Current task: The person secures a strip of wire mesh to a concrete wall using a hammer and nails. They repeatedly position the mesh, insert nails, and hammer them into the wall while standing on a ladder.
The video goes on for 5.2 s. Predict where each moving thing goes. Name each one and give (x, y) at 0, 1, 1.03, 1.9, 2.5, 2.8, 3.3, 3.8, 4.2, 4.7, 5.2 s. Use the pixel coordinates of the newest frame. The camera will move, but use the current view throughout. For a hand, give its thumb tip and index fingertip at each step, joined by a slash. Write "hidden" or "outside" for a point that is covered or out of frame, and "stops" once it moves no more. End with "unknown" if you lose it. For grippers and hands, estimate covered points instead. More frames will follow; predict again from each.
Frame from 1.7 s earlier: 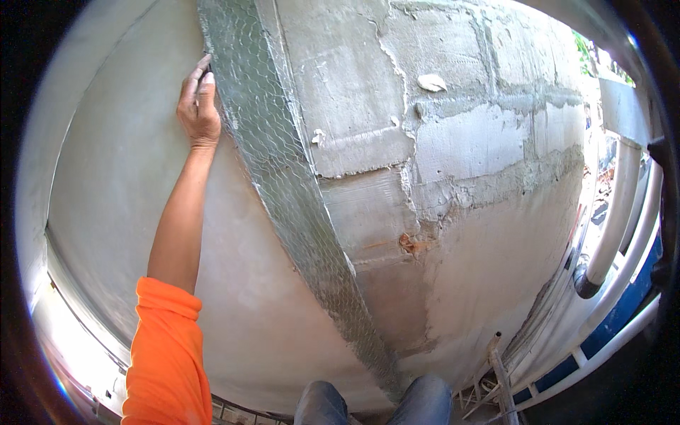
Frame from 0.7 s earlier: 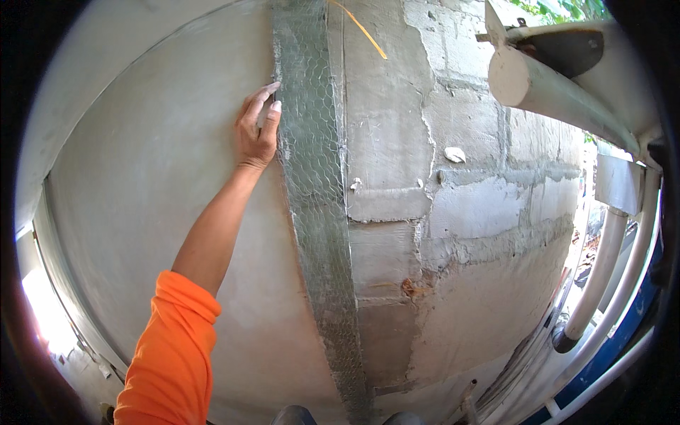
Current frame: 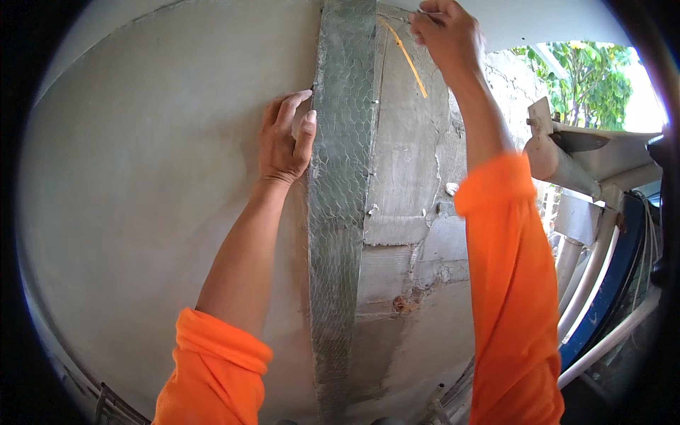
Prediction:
left hand: (312, 113)/(306, 92) (323, 116)/(316, 95) (323, 115)/(316, 94) (326, 116)/(318, 95) stops
right hand: (416, 16)/(421, 16) outside outside outside outside outside outside outside outside outside outside

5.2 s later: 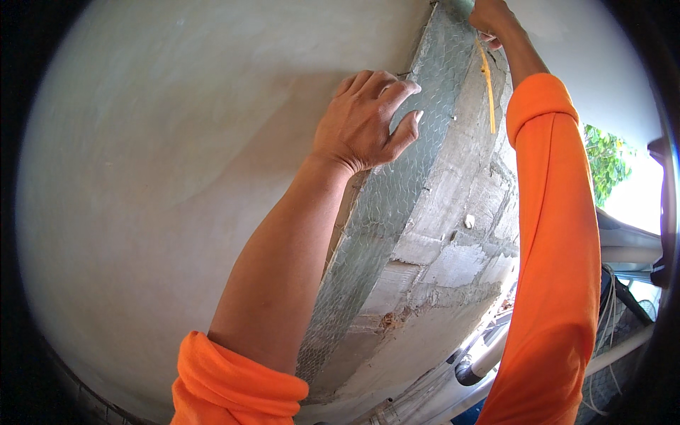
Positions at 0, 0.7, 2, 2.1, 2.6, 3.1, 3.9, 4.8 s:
small metal nail: hidden hidden hidden hidden (481, 23) (483, 34) (485, 33) (479, 39)
right hand: (484, 21)/(485, 19) (481, 24)/(483, 24) (479, 26)/(478, 26) (478, 25)/(477, 25) (482, 27)/(483, 24) (481, 33)/(482, 31) (479, 33)/(482, 32) (473, 36)/(474, 35)

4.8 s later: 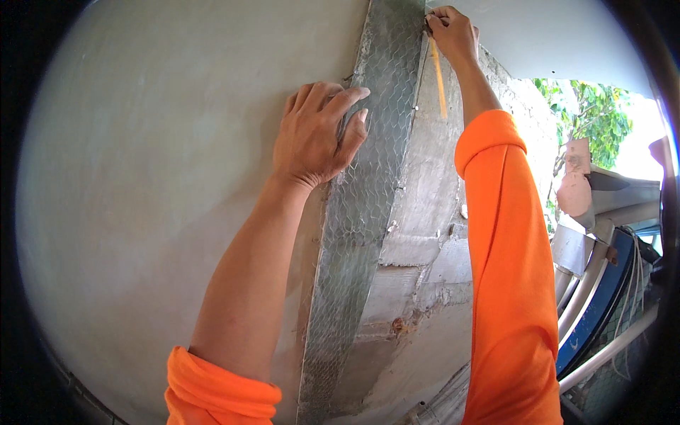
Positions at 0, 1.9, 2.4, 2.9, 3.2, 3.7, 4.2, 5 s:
wooden-handled hammer: hidden hidden outside (432, 413) (423, 377) (507, 98) (462, 52) (494, 48)
right hand: (428, 17)/(431, 15) outside outside outside (413, 411)/(414, 406) (490, 151)/(499, 131) (459, 71)/(458, 86) (484, 60)/(484, 73)

